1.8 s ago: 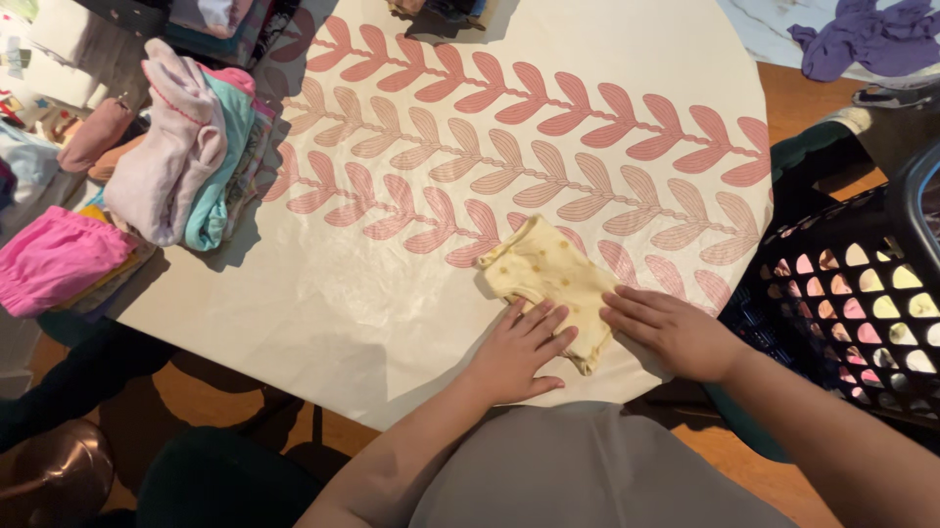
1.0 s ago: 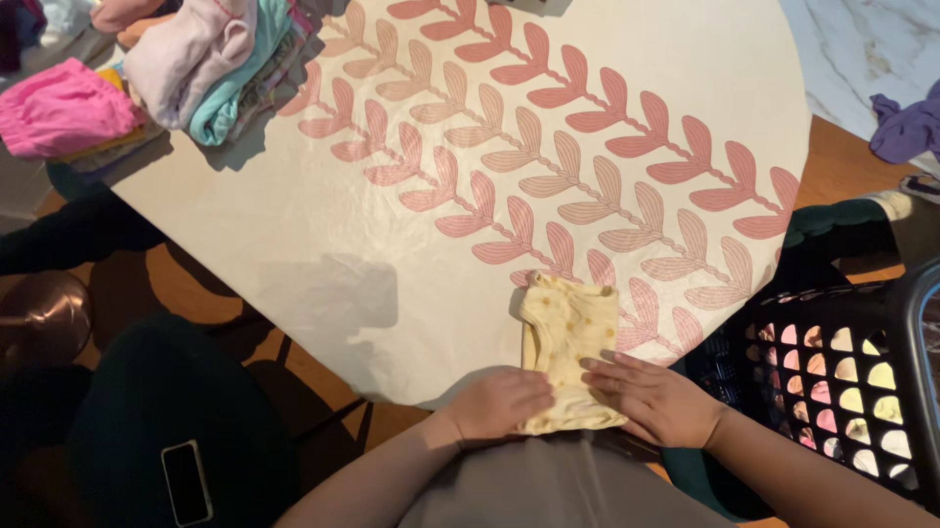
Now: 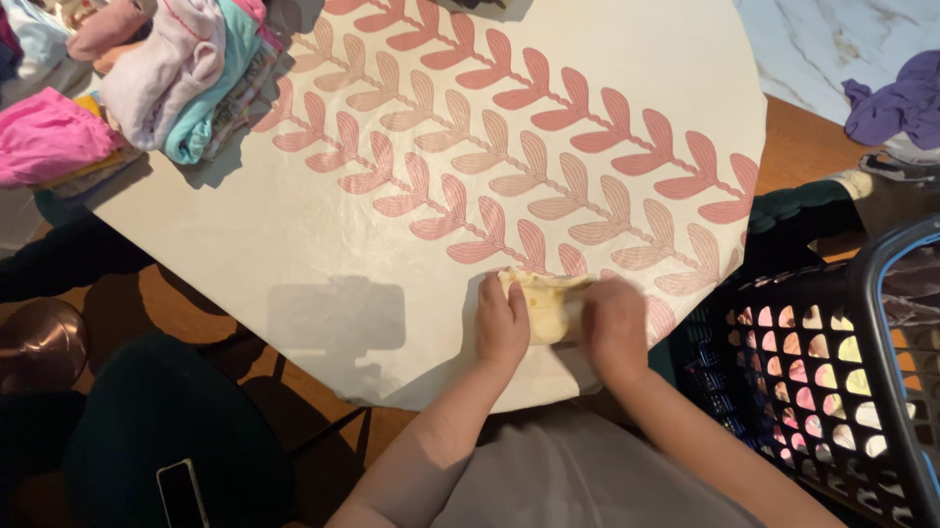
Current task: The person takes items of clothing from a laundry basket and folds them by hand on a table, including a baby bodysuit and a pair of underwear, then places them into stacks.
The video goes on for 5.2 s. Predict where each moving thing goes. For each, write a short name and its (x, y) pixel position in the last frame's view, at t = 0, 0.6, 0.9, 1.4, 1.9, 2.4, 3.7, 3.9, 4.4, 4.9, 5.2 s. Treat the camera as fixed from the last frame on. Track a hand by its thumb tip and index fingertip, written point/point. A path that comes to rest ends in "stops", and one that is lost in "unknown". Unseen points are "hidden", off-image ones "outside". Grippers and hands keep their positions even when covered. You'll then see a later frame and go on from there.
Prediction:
pale yellow dotted underwear: (551, 307) (532, 306) (505, 312) (229, 251) outside (18, 127) (25, 115) (62, 126) hidden hidden hidden
left hand: (517, 284)/(500, 269) (511, 281)/(497, 280) (469, 264)/(488, 261) (326, 278)/(326, 271) (78, 165)/(86, 162) (103, 138)/(105, 152) (117, 161)/(93, 135) (127, 168)/(104, 144) (330, 181)/(328, 133) (751, 376)/(785, 360) (835, 354)/(863, 351)
right hand: (579, 307)/(583, 290) (526, 349)/(525, 299) (539, 293)/(536, 282) (343, 224)/(369, 175) (122, 127)/(135, 96) (132, 110)/(148, 97) (122, 170)/(108, 138) (116, 172)/(107, 136) (435, 239)/(453, 195) outside (814, 382)/(828, 374)

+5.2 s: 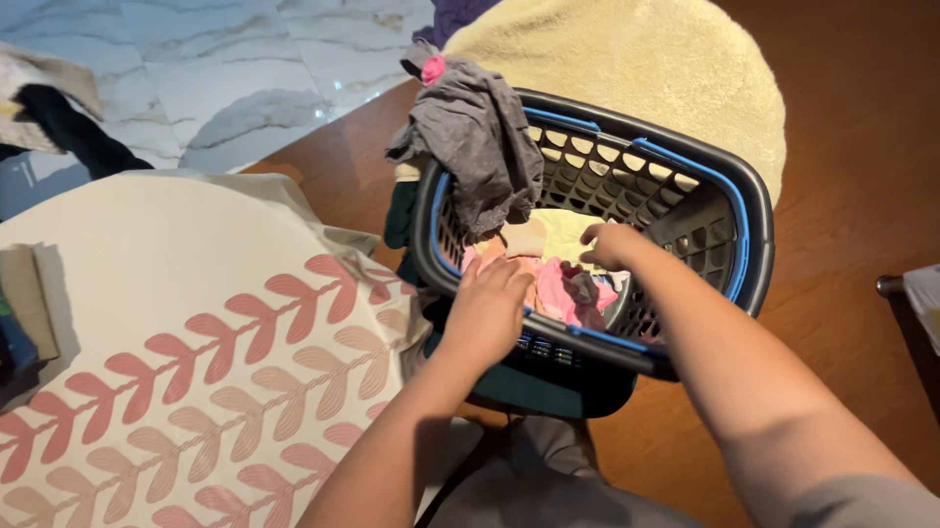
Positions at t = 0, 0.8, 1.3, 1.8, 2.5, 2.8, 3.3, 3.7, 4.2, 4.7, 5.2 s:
pink baby bodysuit: (570, 292) (590, 230) (560, 252) outside outside outside outside outside outside outside outside
left hand: (518, 299)/(528, 279) (575, 278)/(525, 200) (429, 263)/(437, 256) (219, 482)/(254, 456) outside outside/(248, 522) outside (498, 487)/(497, 465) (540, 492)/(553, 477) (494, 507)/(510, 494) outside/(457, 504)
right hand: (583, 261)/(587, 242) (574, 206)/(563, 202) (673, 138)/(675, 120) (375, 491)/(364, 457) outside (401, 527)/(374, 512) (452, 524)/(447, 506) outside outside/(574, 518) (568, 505)/(568, 488) (517, 509)/(520, 493)

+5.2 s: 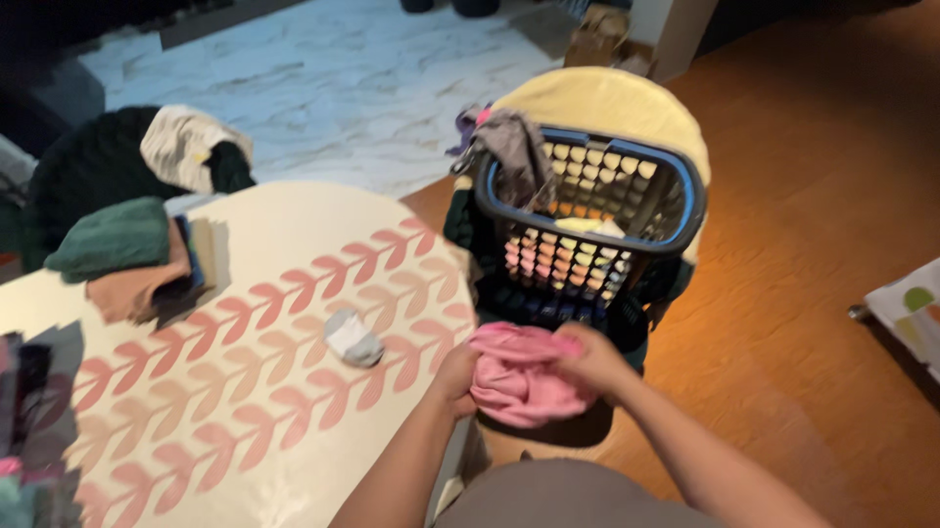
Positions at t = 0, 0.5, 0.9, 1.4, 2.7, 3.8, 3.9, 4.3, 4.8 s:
pink baby bodysuit: (526, 375) (512, 382) (497, 404) (485, 392) (505, 418) (467, 451) (454, 459) (403, 494) (304, 510)
left hand: (498, 343)/(513, 330) (461, 343)/(494, 329) (477, 388)/(500, 367) (476, 422)/(470, 378) (455, 393)/(507, 386) (445, 435)/(444, 414) (427, 450)/(425, 429) (384, 484)/(359, 438) outside/(265, 524)
right hand: (555, 366)/(556, 353) (538, 344)/(519, 332) (525, 352)/(500, 327) (525, 319)/(508, 334) (506, 374)/(500, 353) (517, 426)/(527, 408) (511, 417)/(517, 403) (400, 464)/(412, 453) (336, 481)/(331, 459)

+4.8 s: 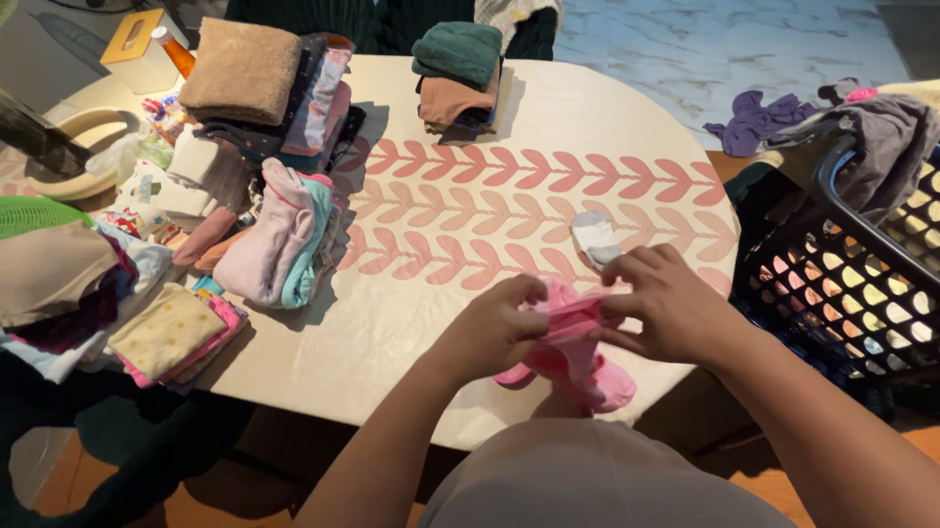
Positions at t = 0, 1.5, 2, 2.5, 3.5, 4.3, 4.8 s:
pink baby bodysuit: (570, 345) (578, 328) (559, 323) (526, 287) (520, 265) (550, 187) (562, 323)
left hand: (533, 337)/(540, 334) (551, 270)/(542, 259) (448, 289)/(443, 286) (383, 265)/(433, 259) (503, 299)/(495, 283) (411, 212)/(403, 176) (450, 311)/(457, 302)
right hand: (601, 342)/(611, 322) (607, 329)/(603, 292) (665, 269)/(656, 259) (586, 180)/(596, 156) (583, 288)/(586, 285) (703, 163)/(689, 130) (652, 247)/(646, 259)

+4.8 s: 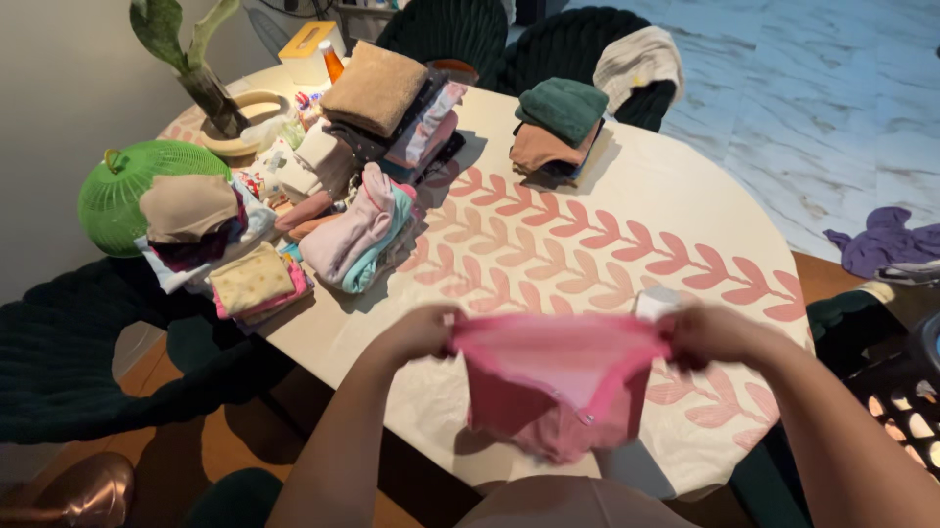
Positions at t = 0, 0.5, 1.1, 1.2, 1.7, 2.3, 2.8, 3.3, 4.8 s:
pink baby bodysuit: (558, 381) (552, 247) (535, 332) (537, 332) (529, 344) (532, 350) (538, 341) (538, 325) (533, 352)
left hand: (459, 340)/(468, 333) (463, 310)/(471, 300) (505, 398)/(471, 378) (521, 414)/(481, 377) (487, 430)/(480, 396) (477, 414)/(490, 398) (483, 414)/(494, 400) (490, 377)/(486, 355) (563, 320)/(562, 292)
right hand: (666, 335)/(658, 344) (679, 302)/(650, 296) (599, 388)/(618, 364) (581, 401)/(613, 371) (579, 423)/(578, 403) (553, 453)/(532, 414) (556, 417)/(543, 408) (568, 377)/(580, 361) (575, 297)/(585, 299)

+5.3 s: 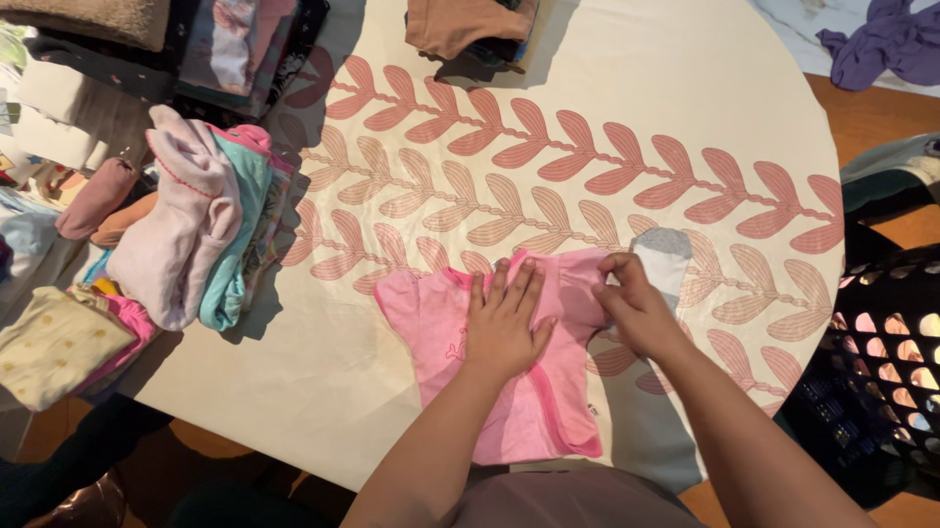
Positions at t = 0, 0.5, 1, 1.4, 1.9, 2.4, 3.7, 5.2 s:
left hand: (552, 318)/(537, 267) (549, 317)/(536, 267) (534, 255)/(531, 243) (531, 251)/(528, 238) (563, 262)/(581, 228) (496, 285)/(512, 279) (423, 311)/(417, 292) (433, 352)/(429, 340)
right hand: (596, 291)/(601, 273) (606, 298)/(619, 292) (590, 268)/(601, 252) (571, 302)/(587, 295) (575, 302)/(598, 283) (557, 342)/(557, 322) (412, 274)/(414, 258) (467, 287)/(467, 265)

